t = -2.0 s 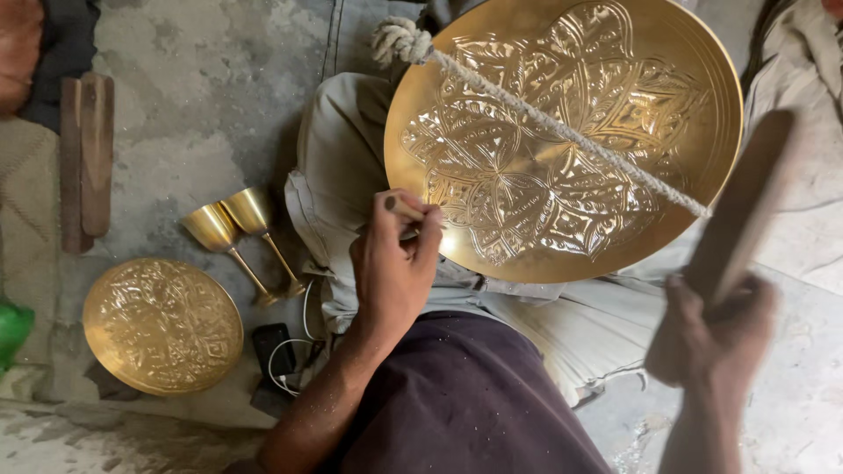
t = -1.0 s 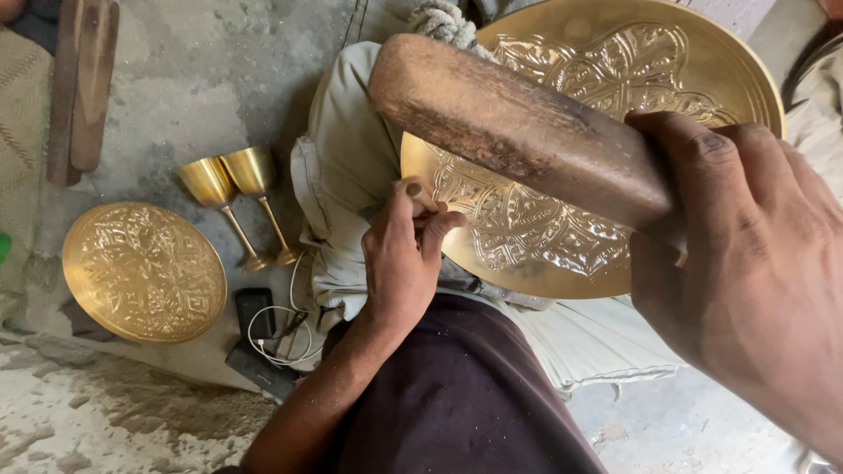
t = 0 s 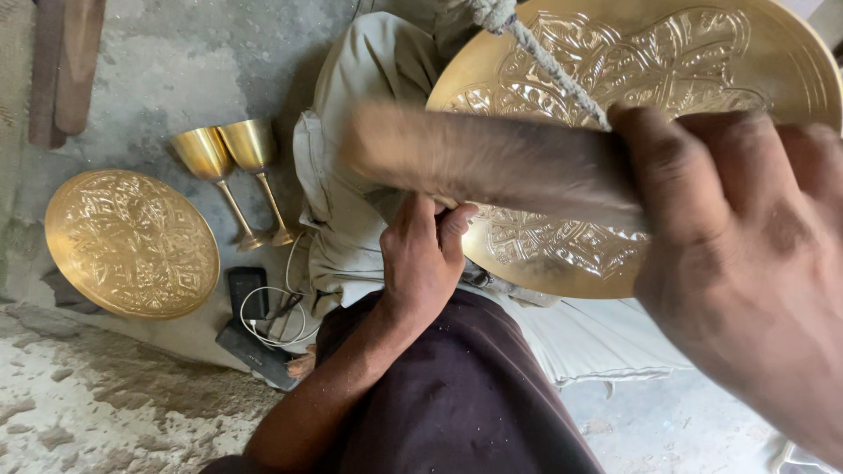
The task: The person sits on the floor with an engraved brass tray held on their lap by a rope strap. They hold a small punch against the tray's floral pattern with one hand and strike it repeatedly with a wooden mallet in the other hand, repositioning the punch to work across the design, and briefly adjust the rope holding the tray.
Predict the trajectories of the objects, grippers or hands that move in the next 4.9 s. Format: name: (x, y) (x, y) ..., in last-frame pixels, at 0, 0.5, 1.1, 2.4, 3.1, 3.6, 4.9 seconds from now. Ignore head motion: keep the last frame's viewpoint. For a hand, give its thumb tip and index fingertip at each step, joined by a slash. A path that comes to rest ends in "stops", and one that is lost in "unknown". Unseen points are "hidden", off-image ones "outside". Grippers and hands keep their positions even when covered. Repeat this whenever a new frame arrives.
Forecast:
wooden mallet bar: (533, 169) (486, 213) (507, 219) (626, 187) (653, 315) (646, 316) (590, 180)
small engraving punch: (445, 201) hidden hidden (474, 172) (556, 217) (546, 182) (469, 163)
left hand: (476, 208)/(449, 204) (462, 228)/(446, 221) (465, 232)/(442, 232) (495, 188)/(472, 178) (521, 204)/(546, 205) (534, 206)/(549, 175) (484, 175)/(466, 154)
right hand: (661, 166)/(637, 97) (584, 193)/(575, 129) (604, 214)/(575, 155) (716, 230)/(704, 153) (614, 356)/(649, 315) (597, 342)/(656, 324) (682, 228)/(668, 152)

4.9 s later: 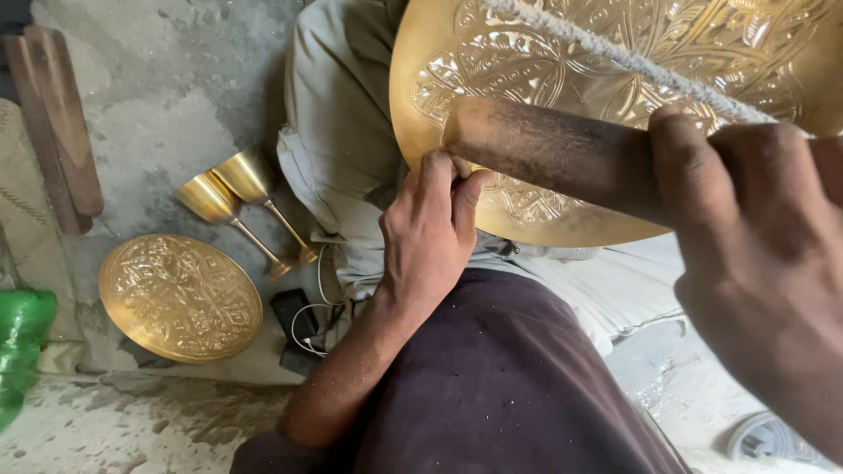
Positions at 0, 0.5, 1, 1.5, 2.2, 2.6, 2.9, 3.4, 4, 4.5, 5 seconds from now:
wooden mallet bar: (593, 162) (630, 156) outside (536, 146) (587, 177) (677, 91) (681, 158) (726, 181) (630, 160) (742, 141) (681, 269)
small engraving punch: (460, 166) (482, 160) (521, 154) (455, 192) (467, 179) (474, 172) (515, 165) (470, 162) (512, 159) (543, 157) (602, 199)
left hand: (479, 174)/(454, 157) (503, 173)/(475, 152) (527, 188)/(514, 151) (482, 194)/(461, 186) (484, 192)/(464, 188) (503, 183)/(478, 173) (529, 181)/(512, 155) (513, 176)/(489, 169) (515, 187)/(488, 185) (539, 181)/(535, 156) (554, 199)/(577, 191)
right hand: (719, 193)/(679, 112) (761, 186)/(728, 117) (801, 206)/outside (684, 184)/(654, 94) (737, 179)/(721, 91) (758, 151)/(722, 92) (783, 184)/(763, 133) (808, 229)/(820, 156) (739, 165)/(655, 79) (807, 210)/(800, 119) (707, 317)/(755, 265)

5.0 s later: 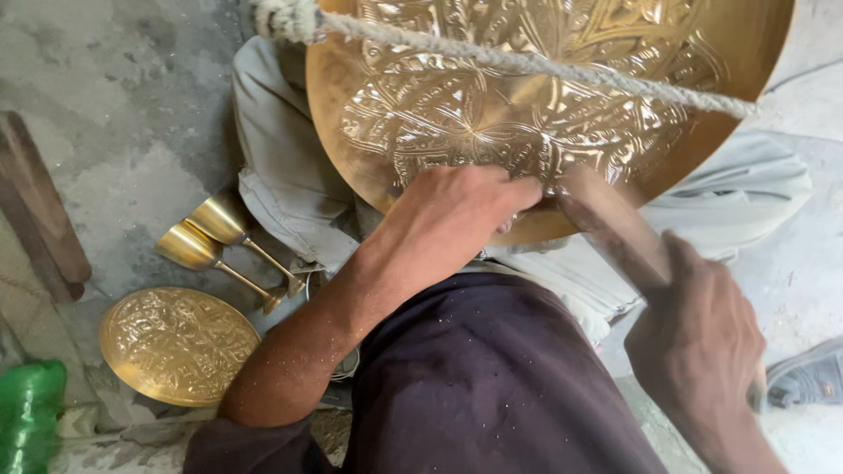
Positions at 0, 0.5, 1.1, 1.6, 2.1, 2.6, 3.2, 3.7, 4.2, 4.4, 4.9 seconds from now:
wooden mallet bar: (635, 250) (759, 228) (540, 176) (602, 94) (438, 282) (494, 286) (679, 338) (661, 287) (595, 211) (662, 226) (675, 310)
small engraving punch: (543, 196) (510, 176) (429, 193) (425, 182) (403, 225) (391, 237) (511, 225) (450, 204) (458, 193) (484, 201) (514, 236)
left hand: (497, 204)/(518, 192) (473, 196)/(503, 162) (454, 202)/(427, 198) (452, 198)/(424, 190) (437, 229)/(416, 219) (425, 235)/(401, 223) (508, 248)/(521, 206) (468, 227)/(447, 207) (474, 227)/(447, 203) (482, 228)/(477, 204) (487, 234)/(517, 230)
right hand: (667, 293)/(702, 237) (677, 257)/(721, 230) (661, 193)/(616, 130) (652, 172)/(611, 111) (572, 212)/(514, 157) (611, 293)/(550, 231) (618, 358)/(650, 352) (630, 318)/(677, 309) (677, 285)/(673, 226) (668, 292)/(669, 257) (607, 329)/(646, 308)

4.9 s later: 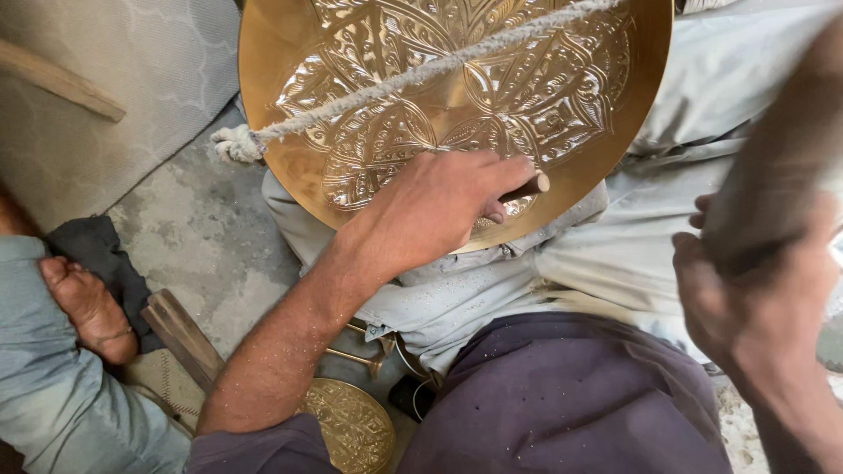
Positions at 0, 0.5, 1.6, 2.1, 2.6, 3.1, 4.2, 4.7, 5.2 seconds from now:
wooden mallet bar: (774, 178) (782, 165) (712, 105) (593, 132) (677, 168) (739, 116) outside (456, 68) (431, 63)
small engraving punch: (524, 188) (528, 173) (434, 165) (454, 183) (496, 162) hidden (445, 193) (440, 203) (438, 201)
left hand: (497, 200)/(523, 181) (515, 200)/(532, 150) (467, 185)/(446, 163) (478, 192)/(457, 183) (495, 178)/(489, 154) (551, 110)/(504, 69) (476, 183)/(451, 185) (467, 190)/(436, 191) (462, 193)/(429, 193)
right hand: (699, 241)/(732, 194) (705, 246)/(772, 195) (691, 151)/(696, 112) (682, 147)/(690, 112) (735, 192)/(747, 168) (725, 177)/(764, 152) outside outside outside

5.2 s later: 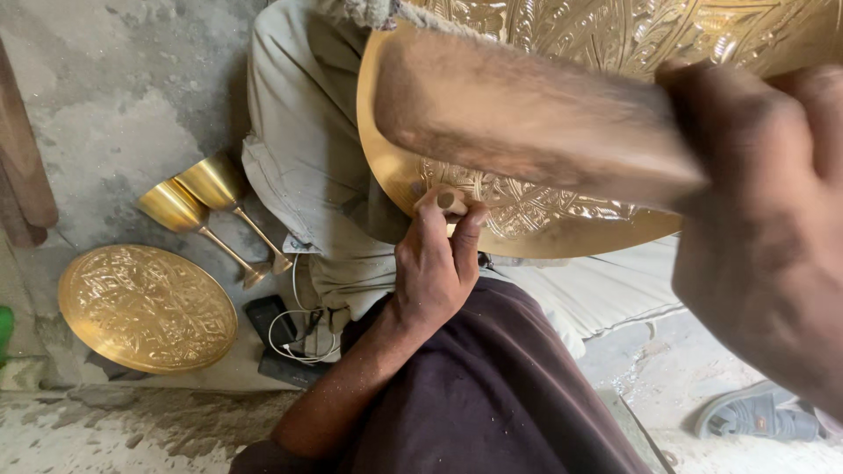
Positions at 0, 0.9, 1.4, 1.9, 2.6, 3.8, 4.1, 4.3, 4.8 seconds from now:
wooden mallet bar: (573, 129) (567, 183) (576, 190) (575, 199) (582, 224) (617, 109) (565, 188) (561, 184) (570, 181)
small engraving punch: (453, 205) hidden hidden hidden (453, 219) (435, 205) (434, 216) (436, 216) hidden
left hand: (478, 214)/(450, 194) (463, 222)/(456, 208) (466, 214)/(445, 206) (467, 219)/(447, 195) (473, 219)/(457, 191) (459, 213)/(440, 198) stops
right hand: (715, 163)/(646, 107) (715, 178)/(666, 116) (688, 201)/(641, 129) (668, 196)/(622, 137) (695, 272)/(678, 209) (687, 169)/(664, 80) (701, 192)/(650, 114) (692, 197)/(656, 108) (708, 184)/(630, 103)

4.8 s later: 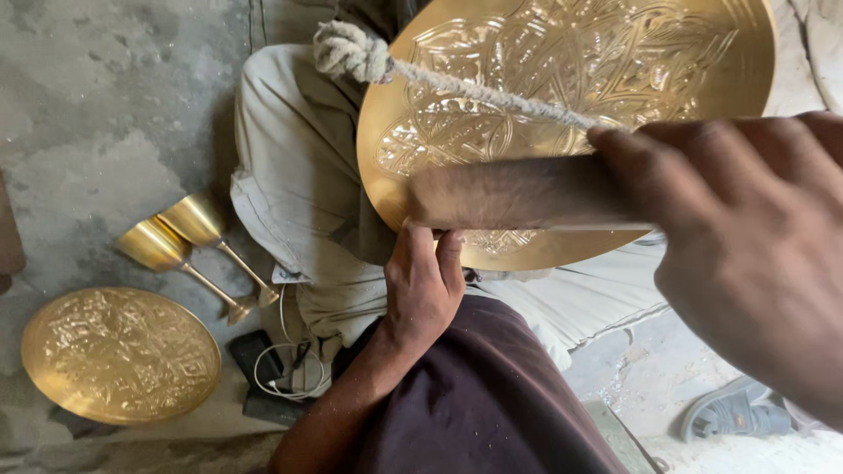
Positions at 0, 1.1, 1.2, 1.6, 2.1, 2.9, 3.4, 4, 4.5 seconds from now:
wooden mallet bar: (560, 192) (557, 203) (544, 191) (549, 204) (554, 225) (598, 222) (569, 205) (644, 135) (561, 194)
small engraving punch: hidden hidden hidden hidden hidden (409, 236) (444, 219) stops
left hand: (461, 230)/(439, 213) (459, 231)/(439, 212) (460, 231)/(441, 212) (460, 235)/(445, 219) (457, 238)/(440, 214) (442, 238)/(424, 220) (465, 229)/(444, 208) (459, 225)/(436, 198) (459, 224)/(440, 202)
right hand: (677, 188)/(606, 124) (660, 201)/(627, 130) (666, 198)/(640, 127) (671, 205)/(624, 147) (642, 230)/(625, 171) (684, 242)/(668, 203) (666, 215)/(648, 177) (673, 175)/(629, 138) (672, 183)/(638, 129)

